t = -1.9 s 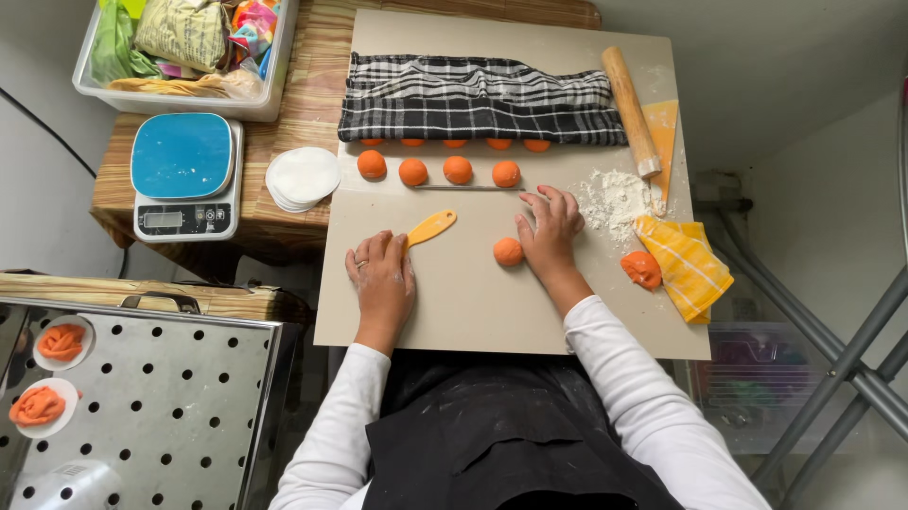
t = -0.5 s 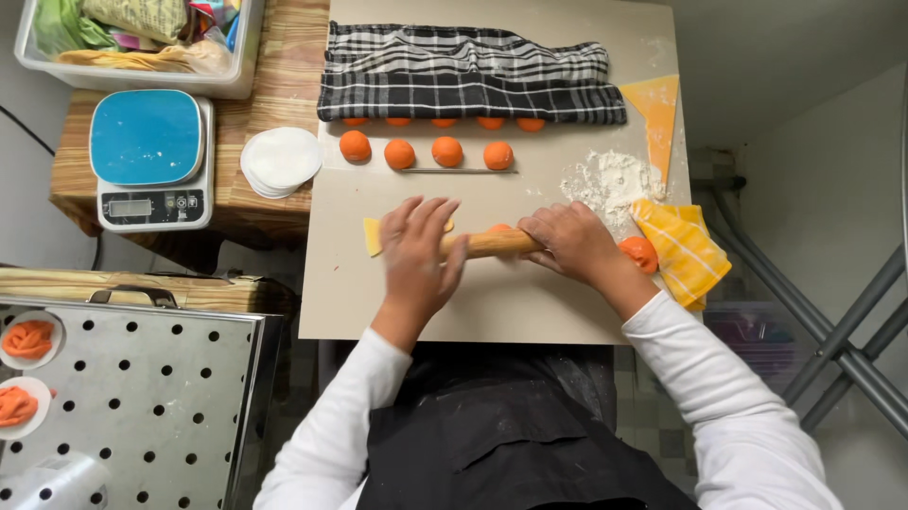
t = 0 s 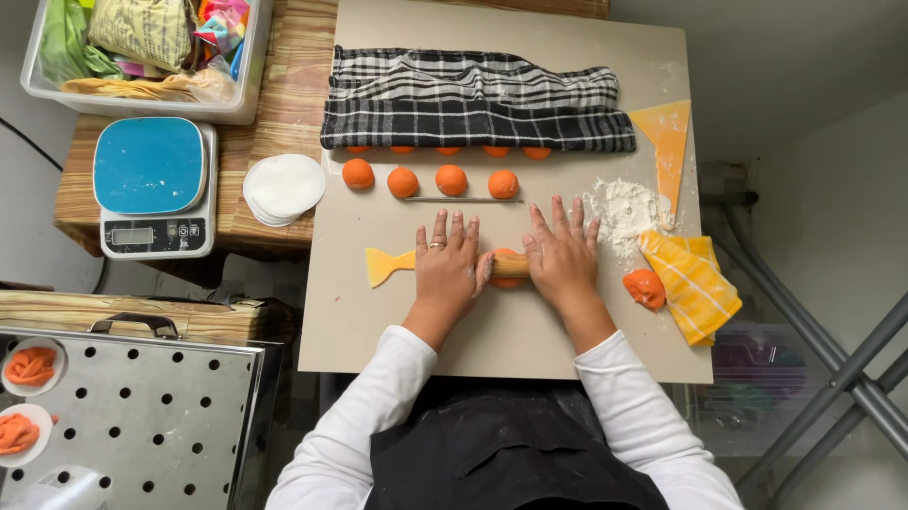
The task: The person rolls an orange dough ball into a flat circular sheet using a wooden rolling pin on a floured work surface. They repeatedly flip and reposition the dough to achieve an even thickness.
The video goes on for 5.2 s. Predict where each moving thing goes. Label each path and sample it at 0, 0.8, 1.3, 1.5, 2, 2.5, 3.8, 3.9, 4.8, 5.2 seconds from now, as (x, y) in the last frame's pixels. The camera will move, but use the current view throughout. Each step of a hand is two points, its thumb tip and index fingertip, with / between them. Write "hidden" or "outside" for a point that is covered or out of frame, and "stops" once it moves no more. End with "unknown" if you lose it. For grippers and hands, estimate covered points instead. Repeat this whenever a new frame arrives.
wooden rolling pin: (508, 266) (505, 284) (509, 262) (507, 246) (511, 283) (505, 255) (563, 292) (562, 295) (569, 288) (575, 290)
orange dough ball / disc: (505, 266) (505, 266) (505, 266) (505, 266) (505, 266) (505, 266) (505, 266) (505, 266) (511, 286) (515, 294)
left hand: (491, 255)/(475, 221) (488, 298)/(474, 256) (500, 256)/(473, 212) (497, 222)/(470, 182) (498, 308)/(477, 262) (502, 255)/(468, 205) (455, 292)/(418, 245) (469, 283)/(442, 240) (495, 272)/(506, 259) (518, 289)/(512, 283)
right hand: (525, 236)/(532, 209) (526, 277)/(538, 237) (529, 240)/(535, 200) (522, 215)/(536, 167) (523, 293)/(542, 251) (518, 223)/(530, 185) (568, 323)/(589, 288) (568, 325)/(589, 289) (578, 322)/(600, 285) (583, 324)/(605, 286)

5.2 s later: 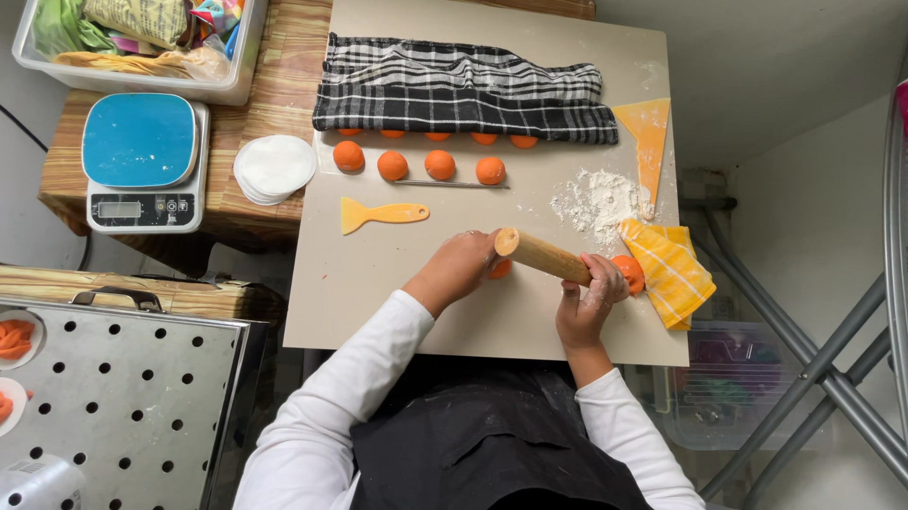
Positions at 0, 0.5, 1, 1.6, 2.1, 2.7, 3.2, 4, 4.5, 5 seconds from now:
wooden rolling pin: (556, 262) (561, 261) (536, 266) (475, 270) (464, 232) (473, 271) (468, 243) (472, 268) (465, 231) (464, 238)
orange dough ball / disc: (498, 265) (514, 279) (458, 251) stops
left hand: (501, 258)/(495, 253) (507, 270)/(508, 253) (417, 258)/(410, 228) (445, 258)/(429, 225) (440, 198)/(419, 169) (456, 287)/(438, 245) (461, 233)/(424, 186) (467, 289)/(435, 238) (464, 211)/(423, 163) (464, 232)/(425, 180)
right hand: (562, 291)/(584, 257) (567, 292)/(587, 257) (544, 289)/(563, 254) (479, 278)/(487, 237) (477, 203)/(477, 164) (483, 284)/(491, 245) (475, 223)/(482, 189) (480, 280)/(492, 237) (468, 209)/(481, 162) (467, 222)/(483, 178)

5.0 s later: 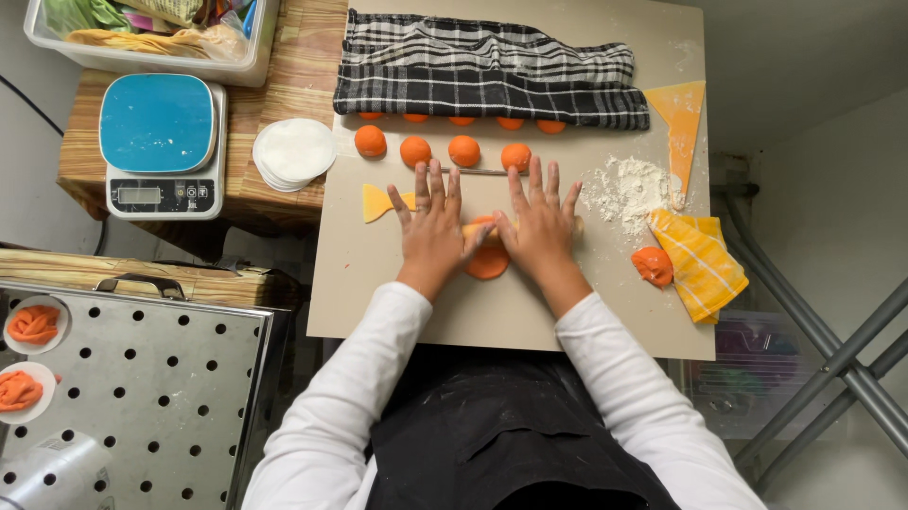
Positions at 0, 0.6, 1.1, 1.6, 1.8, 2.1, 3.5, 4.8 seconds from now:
wooden rolling pin: (492, 232) (496, 236) (493, 223) (499, 261) (497, 249) (495, 220) (582, 274) (587, 270)
left hand: (493, 227)/(454, 171) (500, 230)/(459, 172) (498, 197)/(452, 147) (501, 294)/(466, 231) (504, 270)/(466, 207) (498, 199)/(455, 144) (502, 235)/(499, 200) (494, 245)/(495, 242)
right hand: (495, 216)/(513, 170) (498, 223)/(520, 183) (496, 195)/(523, 145) (496, 284)/(525, 233) (498, 257)/(525, 207) (498, 190)/(524, 141) (582, 293)/(603, 263) (586, 293)/(607, 259)

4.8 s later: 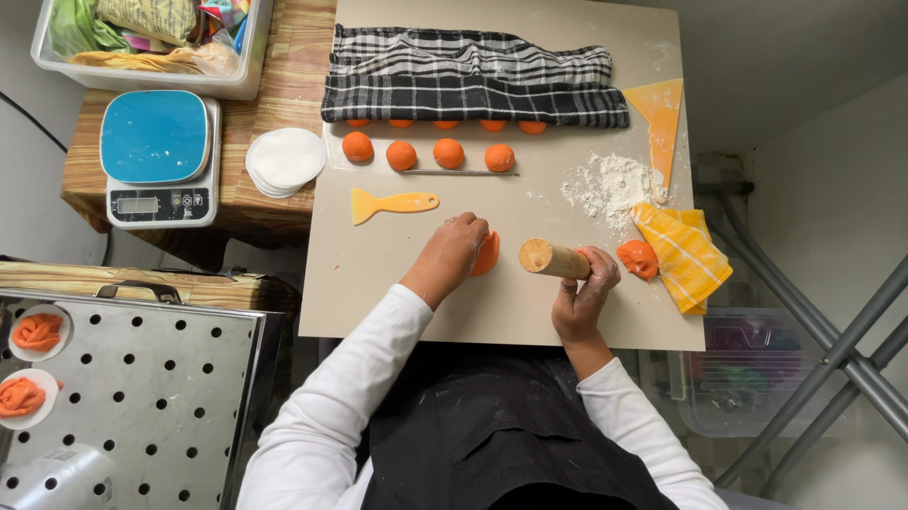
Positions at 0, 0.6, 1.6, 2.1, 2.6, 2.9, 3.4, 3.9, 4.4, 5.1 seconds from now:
wooden rolling pin: (566, 262) (564, 261) (531, 239) (522, 242) (522, 242) (522, 242) (522, 242) (522, 242) (522, 242) (474, 286)
orange dough ball / disc: (484, 251) (518, 318) (450, 261) (473, 255) (633, 206) (663, 155) (624, 176) (670, 159) (657, 164) (567, 204)
left hand: (478, 243)/(479, 240) (515, 295)/(515, 287) (446, 264)/(441, 233) (458, 278)/(450, 238) (425, 278)/(430, 256) (430, 278)/(434, 256) (430, 278)/(433, 254) (429, 281)/(433, 260) (469, 277)/(469, 244) (448, 292)/(456, 278)
right hand: (565, 284)/(586, 250) (563, 283)/(585, 249) (530, 255)/(548, 233) (479, 269)/(474, 244) (659, 203)/(647, 193) (667, 165)/(664, 144) (625, 192)/(618, 170) (685, 151)/(679, 145) (682, 148)/(671, 138) (592, 182)/(592, 168)

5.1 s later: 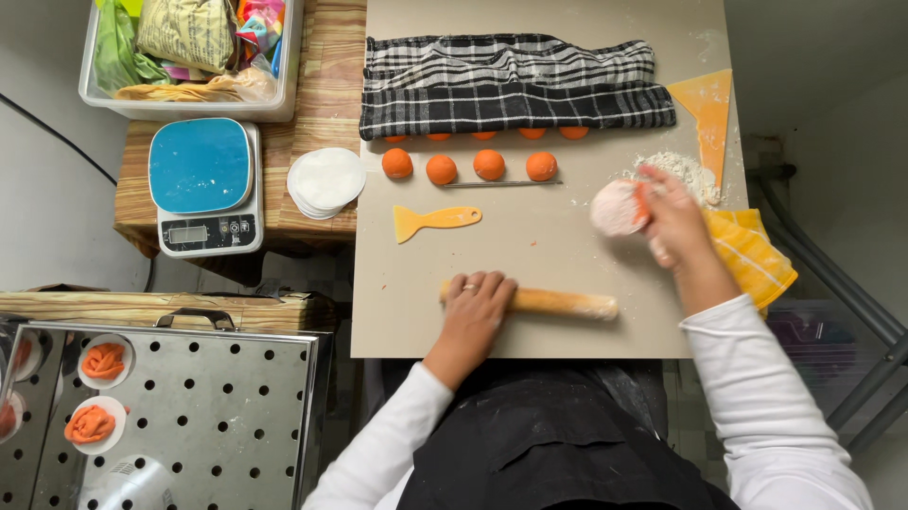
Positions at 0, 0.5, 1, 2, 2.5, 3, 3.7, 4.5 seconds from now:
wooden rolling pin: (529, 299) (481, 306) (486, 313) (482, 310) stops
orange dough ball / disc: (620, 208) (543, 244) (549, 236) (553, 243) (526, 248) stops
left hand: (503, 307)/(511, 292) (465, 327)/(465, 294) (470, 333)/(470, 300) (470, 329)/(468, 297) stops
right hand: (648, 185)/(646, 170) (549, 243)/(536, 211) (523, 287)/(513, 244) (552, 229)/(553, 223) (534, 281)/(521, 248) (618, 211)/(660, 180) (529, 282)/(522, 237) (541, 299)/(534, 283)

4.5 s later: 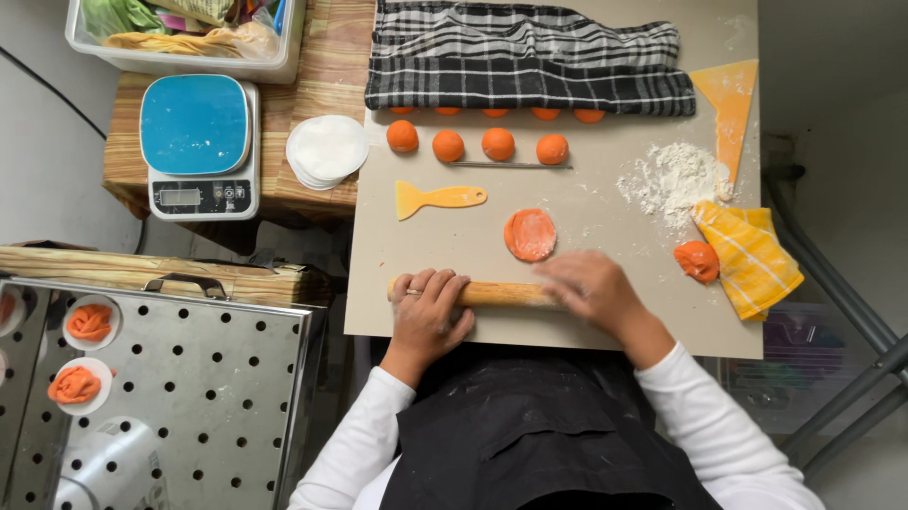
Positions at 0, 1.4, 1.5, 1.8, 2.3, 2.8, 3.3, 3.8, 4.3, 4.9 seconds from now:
wooden rolling pin: (480, 293) (536, 240) (537, 245) (540, 261) (534, 224) (532, 223) (538, 256) (545, 273) (589, 246) (595, 240)
orange dough ball / disc: (531, 235) (531, 235) (531, 235) (531, 235) (531, 235) (531, 235) (533, 238) (515, 218) (535, 235) (517, 251)
left hand: (466, 309)/(467, 283) (537, 248)/(515, 202) (538, 260)/(518, 215) (537, 295)/(522, 240) (533, 227)/(510, 187) (535, 241)/(509, 197) (530, 238)/(510, 234) (508, 218)/(507, 189) (525, 252)/(522, 212) (519, 260)/(493, 221)
right hand: (540, 288)/(534, 272) (561, 224)/(565, 186) (561, 237)/(568, 197) (560, 267)/(576, 224) (553, 198)/(560, 155) (552, 198)/(569, 150) (547, 272)/(586, 222) (562, 269)/(571, 255) (602, 252)/(629, 238) (603, 257)/(633, 234)

